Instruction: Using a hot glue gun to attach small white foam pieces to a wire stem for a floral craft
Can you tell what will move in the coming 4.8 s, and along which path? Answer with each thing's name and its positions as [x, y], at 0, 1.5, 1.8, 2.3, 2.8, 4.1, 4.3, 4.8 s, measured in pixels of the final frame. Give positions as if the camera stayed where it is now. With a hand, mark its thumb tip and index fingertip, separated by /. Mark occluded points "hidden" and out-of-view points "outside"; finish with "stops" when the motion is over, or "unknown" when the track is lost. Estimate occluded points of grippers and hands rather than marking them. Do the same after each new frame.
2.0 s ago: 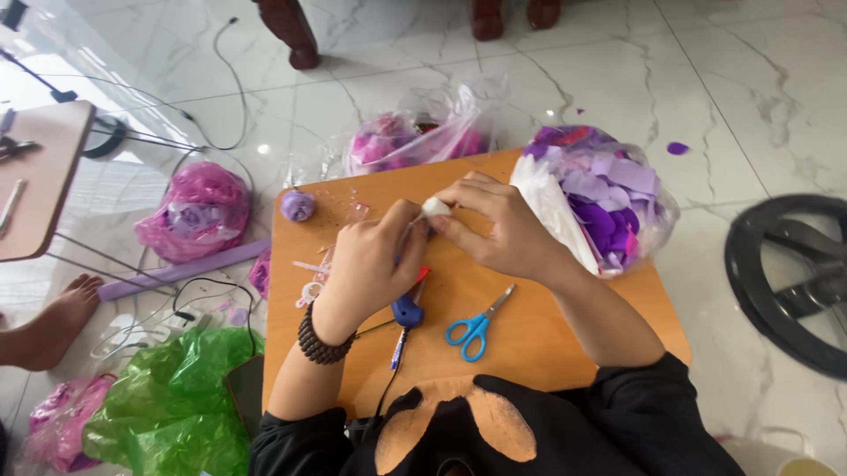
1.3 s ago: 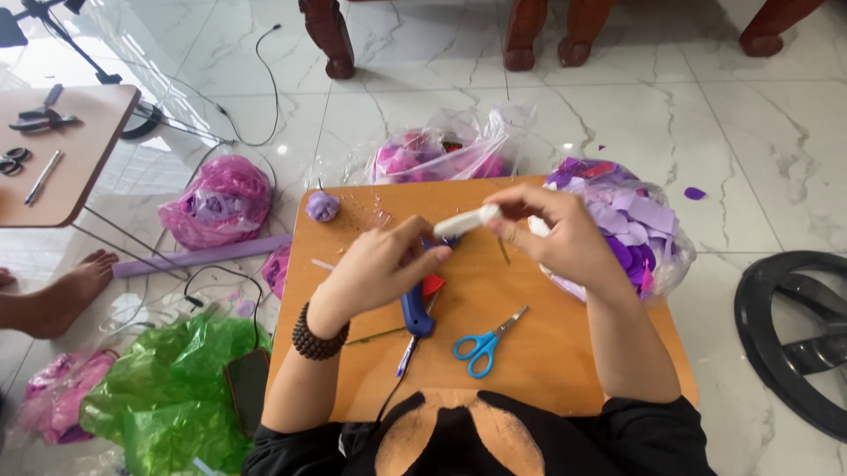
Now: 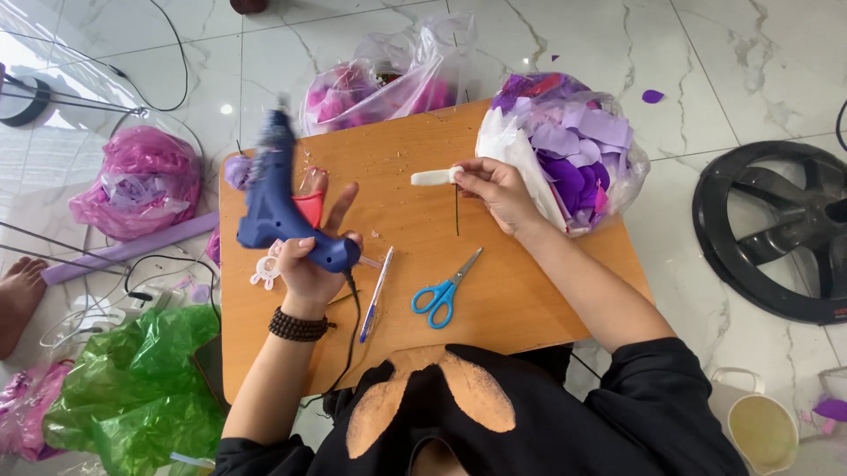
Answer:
blue hot glue gun: [274, 212] [375, 231] [370, 230] [296, 215] [294, 212] [336, 222] [338, 223] [343, 225]
white foam flower on wire stem: [445, 176] [457, 176] [459, 172] [461, 185] hidden [428, 166] [427, 168] [425, 172]
translucent glue stick: [372, 263] [288, 228] [282, 229] hidden hidden [264, 222] stops
left hand: [307, 244]/[318, 174] [394, 289]/[401, 270] [394, 290]/[398, 269] [346, 258]/[347, 227] [341, 258]/[353, 224] [366, 277]/[366, 259] [367, 277]/[369, 263] [372, 279]/[377, 265]
right hand: [456, 175]/[456, 166] [465, 184]/[473, 172] [469, 181]/[475, 167] [479, 182]/[468, 168] [553, 426]/[551, 444] [440, 173]/[443, 163] [438, 177]/[442, 165] [437, 181]/[440, 168]

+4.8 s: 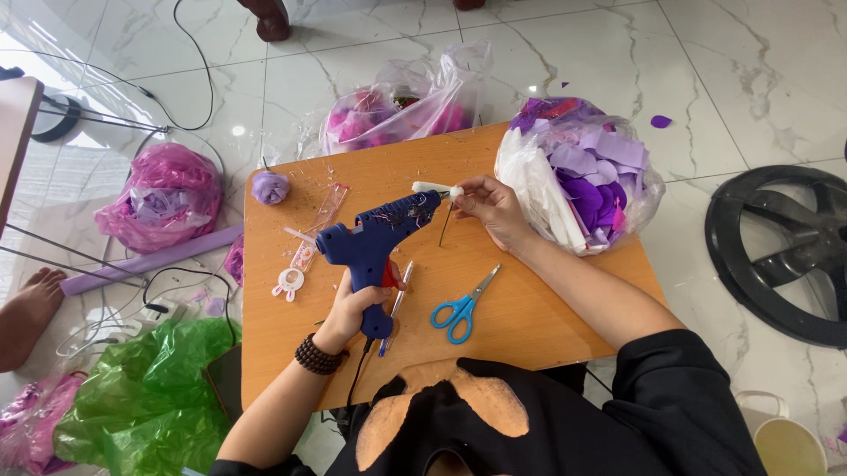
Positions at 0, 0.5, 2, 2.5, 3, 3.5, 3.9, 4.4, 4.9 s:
white foam flower on wire stem: [445, 190] [446, 190] [448, 185] [447, 187] [445, 193] [444, 195] [442, 194] [445, 193] [462, 182]
left hand: [395, 292]/[399, 279] [396, 293]/[397, 280] [399, 297]/[397, 283] [400, 296]/[399, 282] [400, 292]/[397, 277] [402, 295]/[400, 280] [401, 297]/[397, 282] [385, 267]/[374, 266] [381, 249]/[380, 259]
right hand: [457, 199]/[459, 187] [456, 198]/[461, 186] [459, 192]/[464, 181] [456, 194]/[462, 184] [453, 198]/[458, 187] [451, 203]/[455, 189] [452, 202]/[457, 188] [458, 198]/[462, 188] [481, 184]/[480, 178]

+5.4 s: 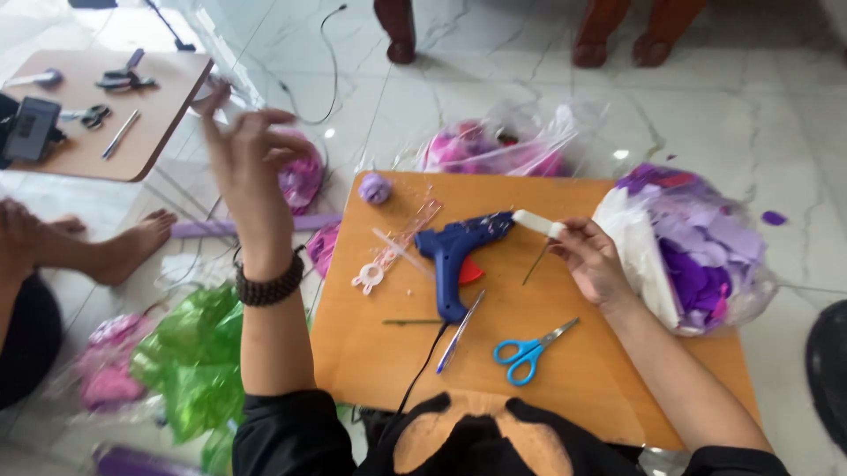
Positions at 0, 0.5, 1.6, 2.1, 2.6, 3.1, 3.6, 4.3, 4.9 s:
white foam flower on wire stem: [544, 226] [560, 161] [720, 187] [763, 182] [758, 179] [587, 204] [562, 212] [554, 235] [570, 220]
left hand: [258, 118]/[243, 95] [464, 193]/[463, 122] [246, 425]/[279, 426] [227, 406]/[264, 401] [77, 201]/[89, 195] [326, 187]/[381, 155] [534, 228]/[552, 201] [533, 249]/[548, 224] [533, 243]/[556, 221]
right hand: [563, 238]/[566, 226] [575, 182]/[595, 155] [744, 200]/[771, 175] [802, 197]/[817, 174] [795, 200]/[801, 181] [608, 213]/[619, 190] [560, 217]/[561, 193] [545, 245]/[549, 213] [555, 229]/[561, 209]

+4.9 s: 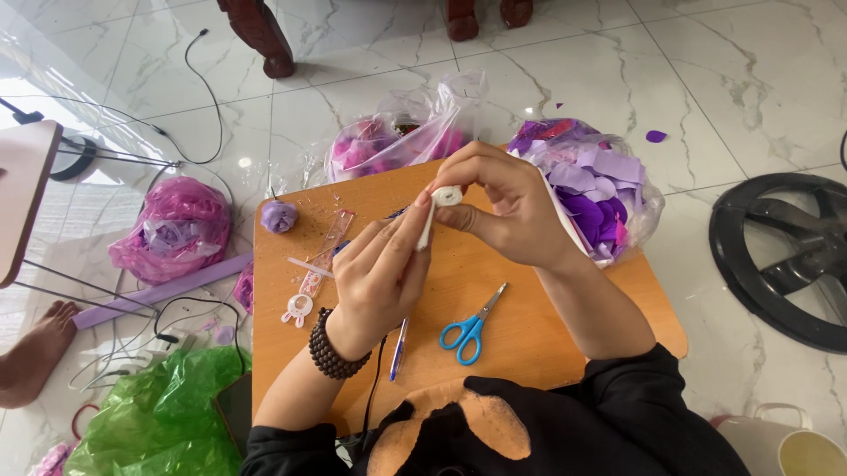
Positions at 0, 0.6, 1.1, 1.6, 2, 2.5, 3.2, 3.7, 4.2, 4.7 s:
blue hot glue gun: [362, 248] [362, 248] [362, 248] [362, 248] [371, 243] [300, 220] [331, 249] [334, 254] stops
white foam flower on wire stem: [443, 198] [441, 199] [444, 199] [461, 154] [507, 138] [504, 110] [432, 174] [424, 177] stops
left hand: [419, 231]/[430, 203] [415, 231]/[423, 200] [413, 234]/[427, 216] [372, 215]/[347, 242] [383, 273]/[351, 296] [315, 265]/[336, 231] [357, 288]/[370, 276] [365, 290]/[371, 283] stops
right hand: [431, 212]/[430, 191] [432, 213]/[424, 189] [447, 201]/[429, 205] [470, 169]/[468, 149] [519, 150]/[515, 129] [514, 114]/[513, 110] [431, 178]/[431, 167] [424, 189]/[422, 171] stops

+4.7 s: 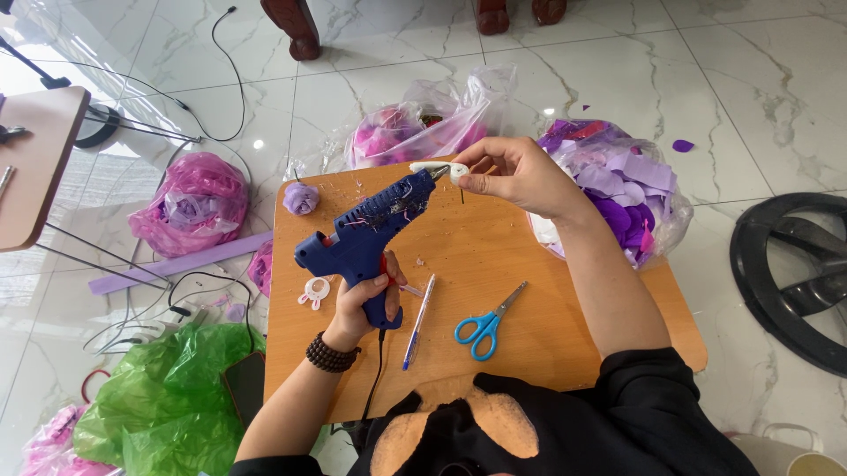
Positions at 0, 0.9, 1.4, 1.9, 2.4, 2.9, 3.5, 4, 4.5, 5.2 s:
blue hot glue gun: [359, 242] [364, 242] [363, 247] [366, 252] [367, 252] [366, 251] [372, 253] [374, 255] [373, 255] [398, 238]
white foam flower on wire stem: [451, 171] [452, 167] [453, 165] [452, 168] [451, 170] [450, 168] [450, 166] [453, 158] [449, 162] [465, 159]
translucent glue stick: [412, 291] [412, 291] [412, 291] [412, 291] [412, 291] [412, 291] [325, 250] [327, 251] [327, 250] [334, 252]
left hand: [386, 279]/[390, 274] [391, 279]/[393, 275] [394, 280]/[395, 275] [401, 286]/[404, 280] [401, 286]/[404, 279] [402, 288]/[404, 280] [403, 291]/[406, 283] [409, 293]/[411, 285] [407, 292]/[409, 286] [414, 259]/[408, 265]
right hand: [455, 186]/[451, 163] [455, 177]/[452, 159] [457, 175]/[454, 159] [455, 177]/[450, 162] [454, 179]/[449, 163] [453, 179]/[449, 163] [457, 168]/[453, 159] [460, 160]/[457, 151] [453, 167]/[452, 156] [482, 156]/[467, 147]

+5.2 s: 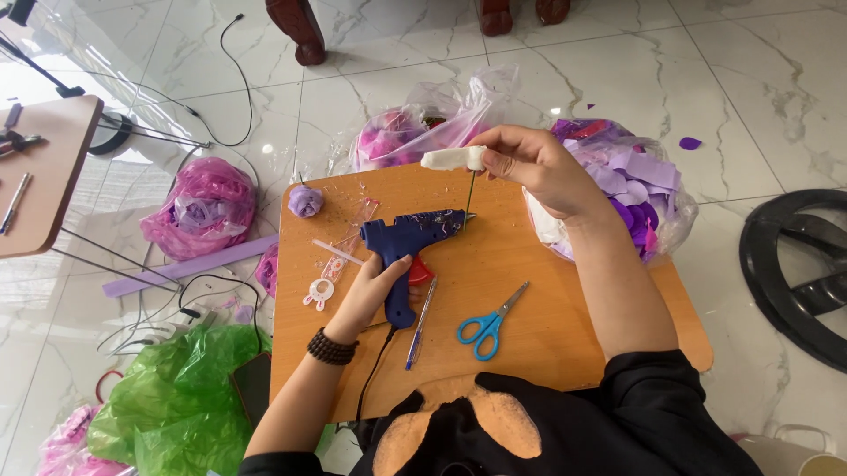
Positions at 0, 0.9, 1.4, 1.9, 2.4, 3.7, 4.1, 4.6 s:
blue hot glue gun: [401, 238] [374, 246] [374, 246] [374, 246] [374, 246] [374, 246] [374, 246] [409, 229]
white foam flower on wire stem: [464, 159] [485, 178] [483, 188] [491, 203] [491, 199] [476, 217] [491, 174] [537, 157]
translucent glue stick: [337, 253] [326, 280] stops
left hand: [417, 259]/[412, 265] [453, 194]/[473, 167] [479, 222]/[476, 180] [473, 228]/[481, 184] [394, 210]/[367, 135] [436, 237]/[448, 235] [426, 251]/[385, 263] [407, 284]/[382, 270]
right hand: [482, 155]/[467, 147] [483, 186]/[482, 169] [472, 197]/[466, 161] [472, 213]/[480, 177] [484, 217]/[487, 183] [480, 225]/[468, 205] [489, 193]/[493, 162] [541, 163]/[547, 138]

